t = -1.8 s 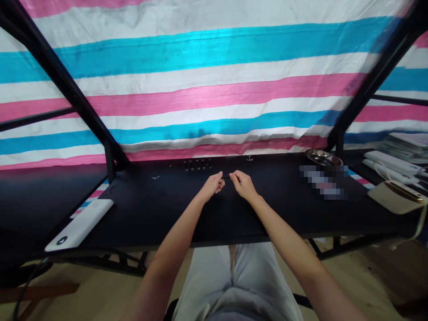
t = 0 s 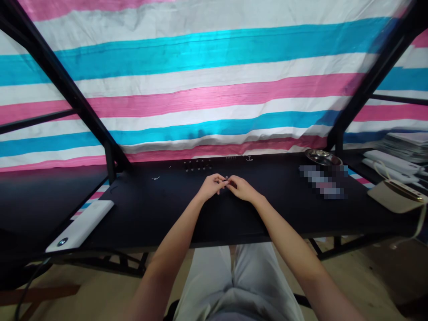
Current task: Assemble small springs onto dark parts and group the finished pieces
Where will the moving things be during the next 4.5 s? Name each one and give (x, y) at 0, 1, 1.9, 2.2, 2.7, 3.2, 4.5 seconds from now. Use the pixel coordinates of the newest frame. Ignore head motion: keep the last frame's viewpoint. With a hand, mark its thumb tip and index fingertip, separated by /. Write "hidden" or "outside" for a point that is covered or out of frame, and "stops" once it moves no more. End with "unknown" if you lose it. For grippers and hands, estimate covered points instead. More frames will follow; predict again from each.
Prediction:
small dark part with shiny end: (225, 182) (227, 181) (244, 160) stops
right hand: (228, 186)/(228, 186) (229, 186)/(229, 185) (245, 161)/(246, 160) (245, 162)/(246, 162) (248, 165)/(248, 165) (249, 168)/(250, 166) (236, 176)/(236, 178)

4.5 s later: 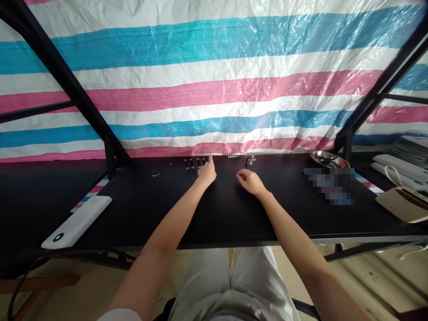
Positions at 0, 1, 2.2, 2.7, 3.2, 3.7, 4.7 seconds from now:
small dark part with shiny end: hidden (226, 177) (229, 180) (250, 165) stops
left hand: (213, 170)/(211, 155) (223, 176)/(225, 175) (229, 178)/(228, 179) stops
right hand: (239, 176)/(238, 178) (234, 177)/(233, 181) (229, 182)/(229, 182) (250, 166)/(250, 167) (248, 165)/(249, 165) (248, 165)/(249, 166) (252, 166)/(251, 166)

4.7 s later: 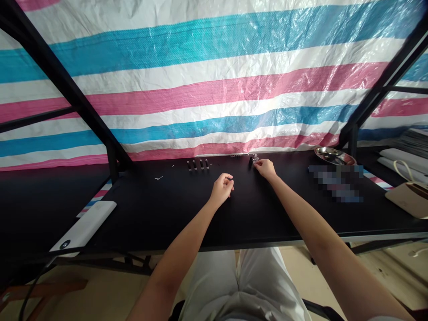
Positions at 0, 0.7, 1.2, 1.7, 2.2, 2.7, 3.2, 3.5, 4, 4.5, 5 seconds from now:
small dark part with shiny end: (207, 164) (207, 164) (215, 167) (223, 171) (231, 175) stops
left hand: (233, 182)/(232, 179) (232, 182)/(232, 180) (215, 173)/(209, 163) (207, 167)/(210, 163) (227, 176)/(229, 173) (232, 178)/(231, 175) (229, 178)/(231, 175) (229, 178)/(231, 179) (228, 175)/(229, 184) stops
right hand: (255, 165)/(255, 165) (257, 170)/(258, 169) (245, 176)/(244, 178) (241, 178)/(240, 180) (242, 173)/(240, 178) (241, 174)/(241, 182) (242, 174)/(241, 181) (242, 175)/(241, 182) (241, 176)/(239, 182) (240, 177)/(238, 181) (239, 178)/(237, 178)

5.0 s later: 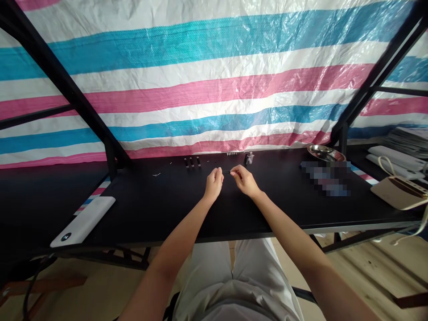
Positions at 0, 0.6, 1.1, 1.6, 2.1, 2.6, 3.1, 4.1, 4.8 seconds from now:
small dark part with shiny end: (226, 172) (227, 172) (226, 173) (230, 174) (230, 176) (250, 162) (248, 162) (251, 163) (251, 164)
left hand: (220, 169)/(221, 180) (221, 169)/(220, 179) (218, 169)/(217, 179) (229, 177)/(228, 177) (230, 178)/(230, 178) stops
right hand: (233, 173)/(231, 173) (232, 176)/(230, 172) (231, 177)/(229, 175) (233, 176)/(232, 173) (231, 179)/(229, 178) (249, 164)/(250, 165) (247, 165)/(248, 165) (251, 166)/(252, 166) (251, 168)/(253, 167)

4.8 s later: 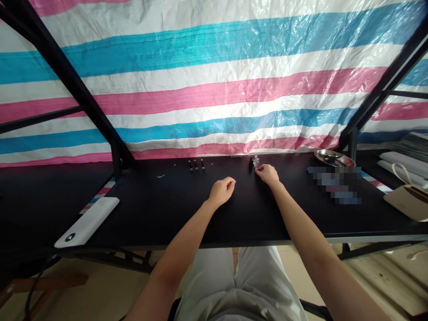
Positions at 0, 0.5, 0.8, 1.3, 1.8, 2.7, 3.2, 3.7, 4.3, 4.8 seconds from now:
small dark part with shiny end: (203, 164) (203, 164) (203, 164) (203, 164) (203, 164) (214, 173) (221, 177) (225, 183) stops
left hand: (234, 183)/(235, 184) (233, 183)/(235, 185) (233, 183)/(235, 185) (234, 184)/(235, 185) (221, 175)/(221, 171) (205, 162)/(205, 161) (218, 173)/(217, 176) (221, 177)/(221, 179) stops
right hand: (257, 171)/(258, 171) (257, 178)/(257, 179) (251, 181)/(251, 181) (251, 180)/(251, 181) (250, 181)/(250, 181) (250, 181)/(250, 181) (242, 180)/(240, 176) (231, 186)/(226, 179) (228, 187)/(227, 187) (236, 183)/(235, 183)

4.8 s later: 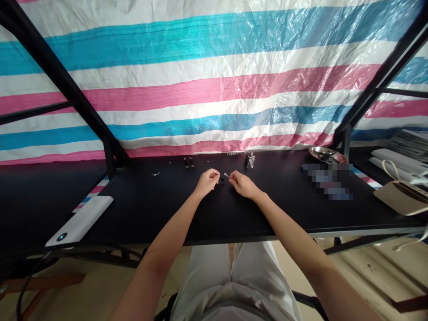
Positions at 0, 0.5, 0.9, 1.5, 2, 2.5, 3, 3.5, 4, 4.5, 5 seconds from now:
small dark part with shiny end: (222, 179) (226, 179) (227, 177) (251, 167) (252, 168) (253, 168) (254, 169) hidden hidden hidden hidden
small dark part with shiny end: (192, 162) (192, 162) (192, 162) (192, 162) (192, 162) (192, 162) (192, 162) (199, 165) (205, 167) (224, 175) (225, 175)
left hand: (219, 176)/(219, 176) (225, 181)/(225, 179) (224, 183)/(227, 175) (221, 182)/(224, 178) (221, 182)/(224, 179) (220, 181)/(224, 179) (207, 174)/(206, 167) (194, 165)/(190, 156) (204, 165)/(204, 166) (222, 176)/(223, 174) (222, 176)/(223, 173)
right hand: (231, 181)/(230, 180) (227, 183)/(226, 182) (229, 181)/(228, 179) (248, 169)/(249, 170) (251, 170)/(251, 169) (253, 170)/(253, 170) (253, 174)/(255, 172) (254, 172)/(255, 175) (250, 165)/(250, 169) (231, 176)/(232, 179) (232, 175)/(232, 179)

